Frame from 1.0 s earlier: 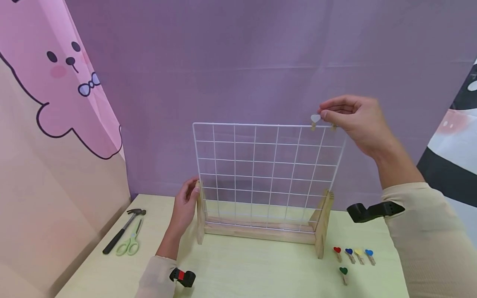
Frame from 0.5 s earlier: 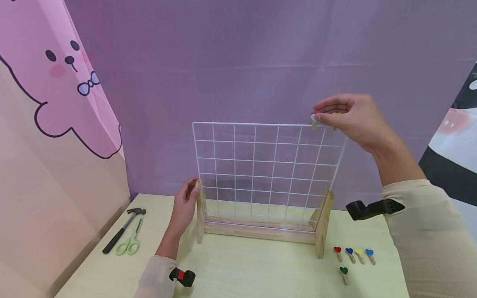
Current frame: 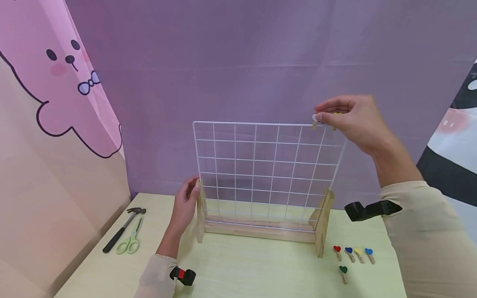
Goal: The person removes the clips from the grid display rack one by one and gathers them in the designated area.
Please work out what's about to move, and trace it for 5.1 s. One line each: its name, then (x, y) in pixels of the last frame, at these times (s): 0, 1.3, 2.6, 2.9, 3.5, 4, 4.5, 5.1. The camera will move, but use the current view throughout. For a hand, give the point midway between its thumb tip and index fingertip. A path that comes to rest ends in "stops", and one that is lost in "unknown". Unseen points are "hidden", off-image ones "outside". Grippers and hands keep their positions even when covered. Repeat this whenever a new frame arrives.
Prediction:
white heart clothespin: (315, 120) (333, 119) (349, 159) (352, 174) (362, 206) (362, 223) (357, 244) (359, 266)
right hand: (322, 117) (340, 115) (356, 154) (359, 168) (367, 198) (365, 215) (360, 232) (359, 254)

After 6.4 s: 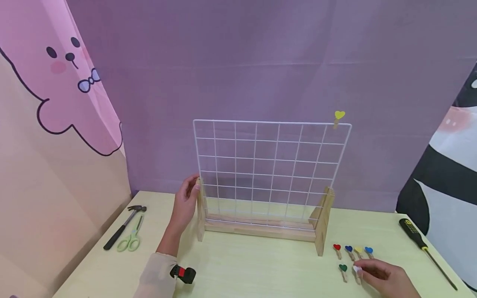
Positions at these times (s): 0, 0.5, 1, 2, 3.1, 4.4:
right hand: (358, 263) (358, 263) (360, 262) (370, 221) (379, 143) (358, 114)

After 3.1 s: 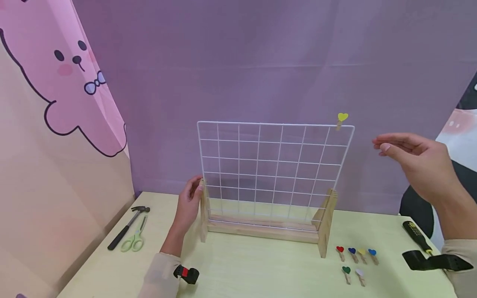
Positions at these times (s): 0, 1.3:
right hand: (381, 144) (361, 115)

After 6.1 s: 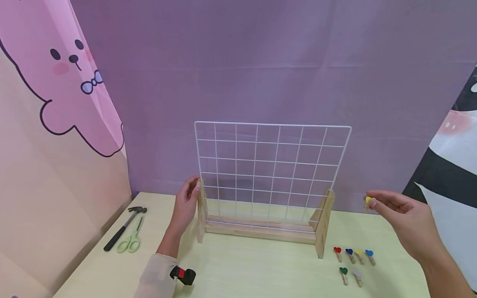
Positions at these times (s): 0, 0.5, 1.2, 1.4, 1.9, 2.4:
yellow heart clothespin: (367, 202) (365, 223) (372, 264) (374, 270) (374, 275) (371, 276)
right hand: (372, 198) (368, 217) (372, 253) (373, 259) (373, 266) (371, 268)

